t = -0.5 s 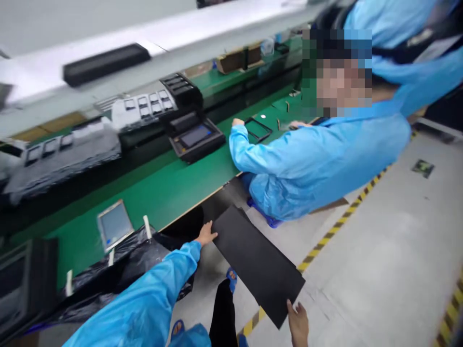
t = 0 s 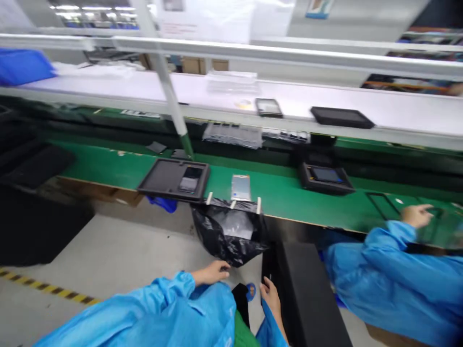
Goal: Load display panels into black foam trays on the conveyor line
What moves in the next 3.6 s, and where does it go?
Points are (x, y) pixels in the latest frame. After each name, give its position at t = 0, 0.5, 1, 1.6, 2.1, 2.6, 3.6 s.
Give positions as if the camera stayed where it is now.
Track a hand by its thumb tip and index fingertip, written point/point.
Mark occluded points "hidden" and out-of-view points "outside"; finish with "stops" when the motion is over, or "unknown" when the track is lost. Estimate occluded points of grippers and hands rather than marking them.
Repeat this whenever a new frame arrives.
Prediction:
display panel: (179, 154) (179, 154) (183, 146) (151, 140) (130, 153) (123, 158) (85, 172)
display panel: (156, 147) (156, 147) (156, 147) (156, 147) (169, 143) (165, 138) (85, 169)
left hand: (228, 276)/(231, 270) (112, 236)/(121, 236) (116, 196)/(124, 200) (130, 149)/(135, 152) (123, 150)/(127, 153) (114, 153)/(119, 156) (85, 162)/(94, 167)
right hand: (260, 285)/(262, 281) (171, 197)/(172, 191) (176, 147)/(180, 145) (152, 140)/(153, 140) (164, 150)/(166, 144) (164, 137)/(167, 136) (79, 164)/(73, 166)

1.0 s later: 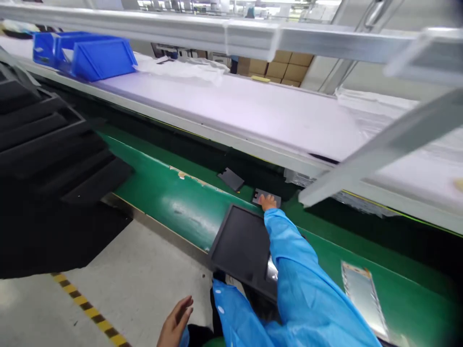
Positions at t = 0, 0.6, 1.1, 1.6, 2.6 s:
display panel: (267, 199) (230, 186) (200, 199) (195, 213) (153, 257)
display panel: (231, 179) (231, 179) (240, 180) (242, 178) (157, 267)
left hand: (190, 309)/(194, 300) (209, 205)/(210, 202) (196, 198)/(198, 199) (189, 210)/(191, 210) (159, 243)/(168, 248)
right hand: (257, 199)/(260, 194) (236, 190)/(235, 187) (234, 191)/(236, 181) (244, 179)/(245, 176) (160, 280)/(149, 279)

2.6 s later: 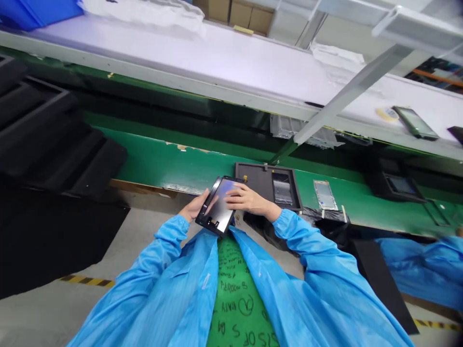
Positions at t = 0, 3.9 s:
display panel: (211, 203) (274, 180)
display panel: (222, 204) (244, 173)
right hand: (234, 206)/(226, 208) (273, 187)/(277, 183)

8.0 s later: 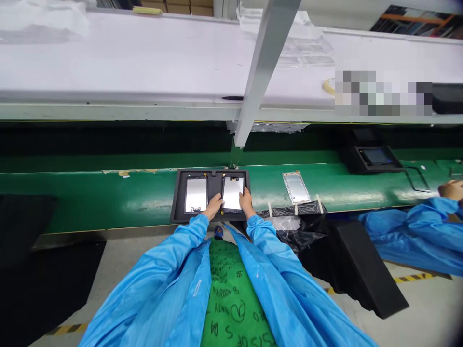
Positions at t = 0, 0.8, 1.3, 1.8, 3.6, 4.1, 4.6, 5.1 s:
display panel: hidden hidden outside hidden hidden outside outside (127, 242)
left hand: (224, 199)/(222, 192) (226, 203)/(225, 196) (190, 203)/(187, 196) (165, 214)/(167, 205) unknown
right hand: (240, 193)/(242, 186) (237, 195)/(236, 190) (204, 203)/(205, 198) unknown

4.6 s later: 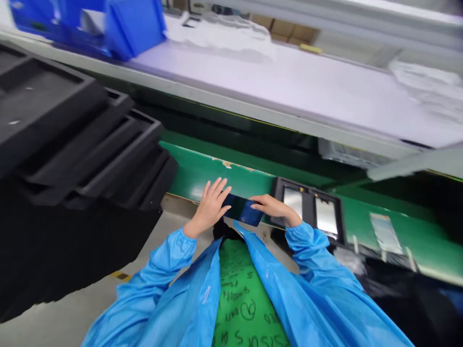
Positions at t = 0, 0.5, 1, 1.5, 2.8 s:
display panel: (242, 209) (308, 239) (336, 224) (338, 219) (329, 223)
left hand: (228, 207)/(231, 194) (296, 231)/(290, 228) unknown
right hand: (250, 207)/(245, 204) (314, 239)/(314, 229) (340, 225)/(339, 218) (337, 227)/(334, 220) (248, 224)/(246, 212)

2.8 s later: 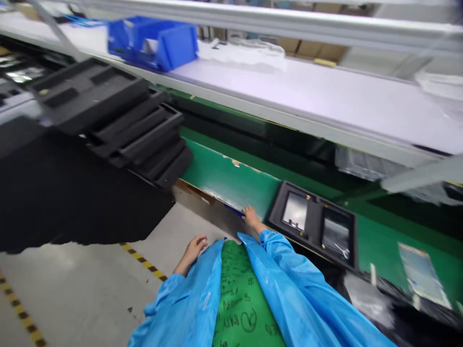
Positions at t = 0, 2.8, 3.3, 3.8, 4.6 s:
right hand: (245, 219)/(246, 209) (235, 233)/(239, 237) (262, 285)/(261, 282) outside (429, 303)/(432, 294)

